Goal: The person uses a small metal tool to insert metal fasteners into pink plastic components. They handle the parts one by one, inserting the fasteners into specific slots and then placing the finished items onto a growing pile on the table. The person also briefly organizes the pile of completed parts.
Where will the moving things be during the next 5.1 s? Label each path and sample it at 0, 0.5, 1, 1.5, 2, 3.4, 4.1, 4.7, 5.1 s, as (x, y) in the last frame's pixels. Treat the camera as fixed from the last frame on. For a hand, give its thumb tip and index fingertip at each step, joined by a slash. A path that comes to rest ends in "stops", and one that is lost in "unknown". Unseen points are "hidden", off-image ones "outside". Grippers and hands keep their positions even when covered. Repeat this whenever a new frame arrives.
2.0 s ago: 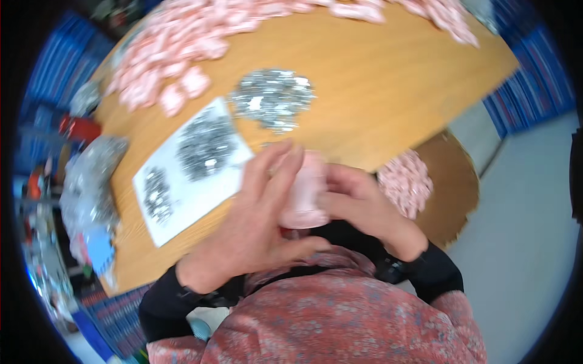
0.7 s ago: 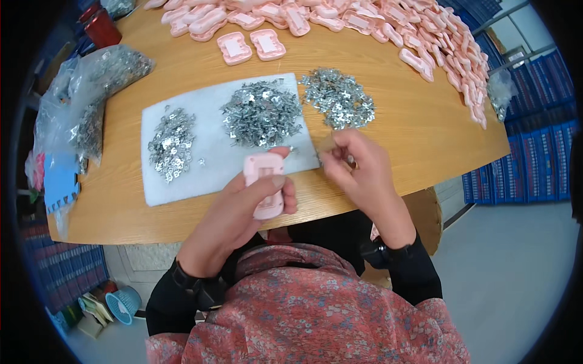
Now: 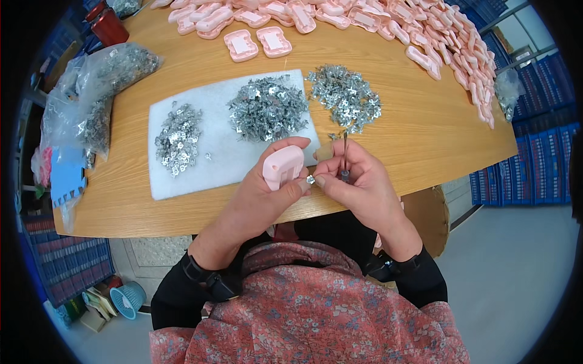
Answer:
pink plastic shell: (283, 168) (283, 180) (277, 192) (272, 186) (265, 169) (295, 198) stops
small metal hand tool: (344, 157) (344, 160) (342, 167) (342, 183) (344, 173) (351, 175) (343, 169) (336, 165) (334, 172)
small metal fastener: (311, 180) (316, 183) (301, 180) (303, 193) (309, 194) (319, 182) (309, 179) (311, 180) hidden
left hand: (307, 185)/(306, 143) (296, 172)/(307, 151) (253, 149)/(306, 155) (246, 142)/(302, 149) (234, 134)/(278, 123) (292, 171)/(319, 184) (293, 171)/(321, 188) (298, 173)/(320, 175) (296, 178)/(312, 166)
right hand: (321, 178)/(322, 156) (323, 183)/(323, 156) (307, 181)/(314, 159) (309, 192)/(316, 174) (313, 193)/(315, 170) (326, 187)/(329, 173) (319, 185)/(322, 171) (324, 178)/(329, 166) (315, 183)/(311, 171)

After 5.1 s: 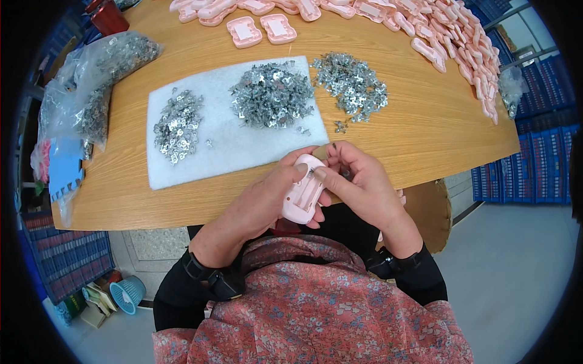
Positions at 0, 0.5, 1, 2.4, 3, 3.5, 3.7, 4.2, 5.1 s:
pink plastic shell: (303, 189) (307, 199) (272, 185) (187, 193) (230, 180) (238, 185) (240, 187) (240, 187) (248, 188)
small metal hand tool: (341, 160) (343, 166) (338, 162) hidden hidden (270, 148) (273, 148) (276, 148) (282, 148)
small metal fastener: (209, 143) (209, 143) (209, 143) (209, 143) (218, 162) hidden hidden hidden hidden
left hand: (301, 165)/(317, 155) (307, 182)/(313, 161) (275, 164)/(303, 158) (162, 176)/(192, 154) (203, 155)/(232, 142) (216, 158)/(243, 143) (221, 162)/(245, 147) (229, 168)/(244, 145) (230, 163)/(253, 146)
right hand: (321, 172)/(317, 159) (320, 177)/(321, 162) (310, 172)/(309, 152) (225, 139)/(227, 132) (237, 169)/(232, 155) (253, 162)/(252, 148) (254, 168)/(254, 154) (255, 175)/(257, 166) (261, 159)/(263, 150)

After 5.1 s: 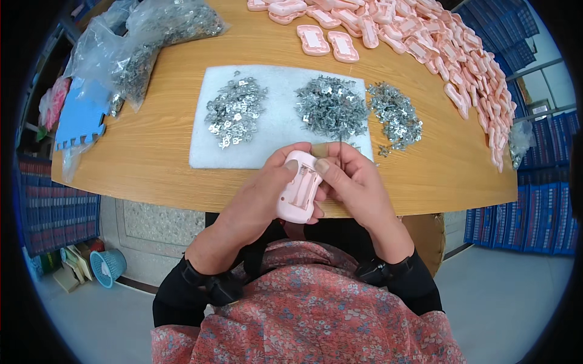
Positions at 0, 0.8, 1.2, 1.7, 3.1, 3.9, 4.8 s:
pink plastic shell: (299, 187) (274, 192) (275, 199) (337, 165) (313, 192) (344, 162) (326, 149)
small metal hand tool: (341, 157) (338, 169) (339, 166) (365, 195) (404, 168) (385, 168) (379, 158)
left hand: (293, 160)/(308, 149) (284, 165)/(305, 174) (279, 172)/(311, 176) (319, 153)/(323, 137) (322, 176)/(332, 176) (362, 179)/(360, 154) (347, 166)/(346, 138)
right hand: (321, 163)/(320, 155) (311, 180)/(307, 158) (310, 180)/(310, 173) (337, 196)/(355, 171) (395, 166)/(399, 161) (370, 180)/(370, 180) (358, 171)/(360, 172)

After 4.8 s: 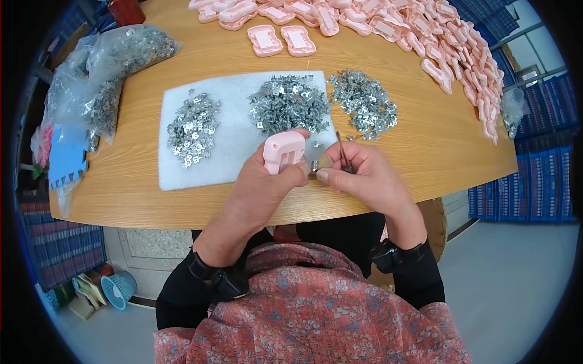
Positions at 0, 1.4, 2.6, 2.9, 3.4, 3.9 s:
pink plastic shell: (284, 153) (303, 190) (304, 196) (308, 199) (300, 190) (299, 190)
small metal hand tool: (343, 154) (352, 163) (342, 166) (339, 168) (322, 168) (315, 176)
small metal fastener: (315, 167) (310, 173) (312, 178) (309, 176) (305, 173) (305, 173)
left hand: (307, 168)/(306, 138) (290, 153)/(317, 159) (296, 159)/(318, 158) (306, 166)/(318, 159) (287, 154)/(315, 154) (288, 154)/(315, 155)
right hand: (321, 172)/(325, 172) (325, 169)/(331, 161) (325, 176)/(328, 175) (319, 186)/(325, 180) (334, 184)/(329, 170) (339, 194)/(327, 175)

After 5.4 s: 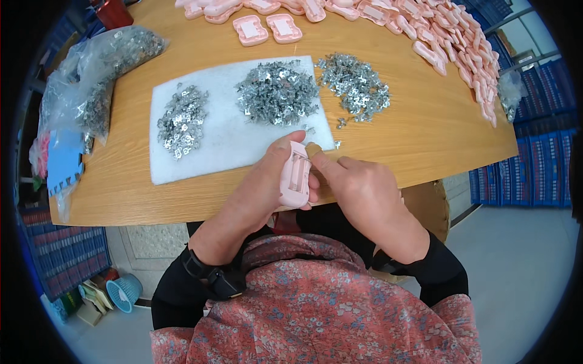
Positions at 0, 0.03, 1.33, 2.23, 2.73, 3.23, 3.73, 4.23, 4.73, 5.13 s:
pink plastic shell: (295, 175) (294, 174) (275, 167) (280, 163) (285, 165) (326, 183) (401, 196) (400, 205) stops
small metal hand tool: (306, 159) (306, 159) (333, 145) (317, 170) (356, 151) (365, 141) (433, 180) (432, 189) stops
left hand: (282, 139)/(304, 139) (281, 139)/(304, 138) (279, 140)/(309, 147) (288, 138)/(317, 136) (290, 138)/(336, 136) (334, 167)/(357, 185) (369, 177)/(370, 177) (390, 207)/(384, 198) (382, 207)/(381, 201) (386, 206)/(382, 201)
right hand: (336, 179)/(319, 153) (336, 177)/(320, 152) (316, 158)/(316, 146) (317, 179)/(314, 164) (336, 164)/(341, 148) (351, 175)/(348, 164) (419, 193)/(416, 188) (418, 203)/(414, 197) stops

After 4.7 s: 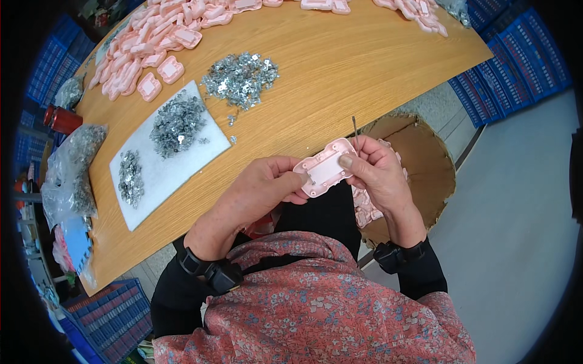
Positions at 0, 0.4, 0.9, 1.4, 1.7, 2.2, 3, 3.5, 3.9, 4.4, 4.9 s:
pink plastic shell: (325, 167) (326, 167) (333, 164) (368, 168) (379, 168) hidden hidden hidden hidden hidden hidden
pink plastic shell: (149, 86) (149, 86) (149, 86) (149, 86) (149, 86) (143, 83) (191, 114) (182, 157) (175, 181) (175, 189) (195, 161)
small metal hand tool: (355, 134) (357, 133) (361, 132) (388, 147) hidden hidden hidden (193, 152) (263, 111) (243, 117) (258, 107)
left hand: (303, 178)/(310, 171) (309, 175)/(313, 171) (309, 175)/(319, 169) (282, 179)/(290, 173) (248, 173)/(256, 167) (165, 94)/(156, 83) (191, 151)/(146, 64) (157, 152)/(182, 126) (146, 166)/(176, 143) (161, 175)/(184, 154) (192, 145)/(204, 127)
right hand: (341, 156)/(342, 155) (343, 156)/(344, 153) (351, 153)/(348, 151) (384, 158)/(380, 162) (398, 164)/(394, 165) (402, 124)/(394, 126) (209, 109)/(198, 118) (183, 175)/(189, 145) (255, 121)/(256, 111) (243, 120)/(239, 113) (242, 118)/(244, 107)

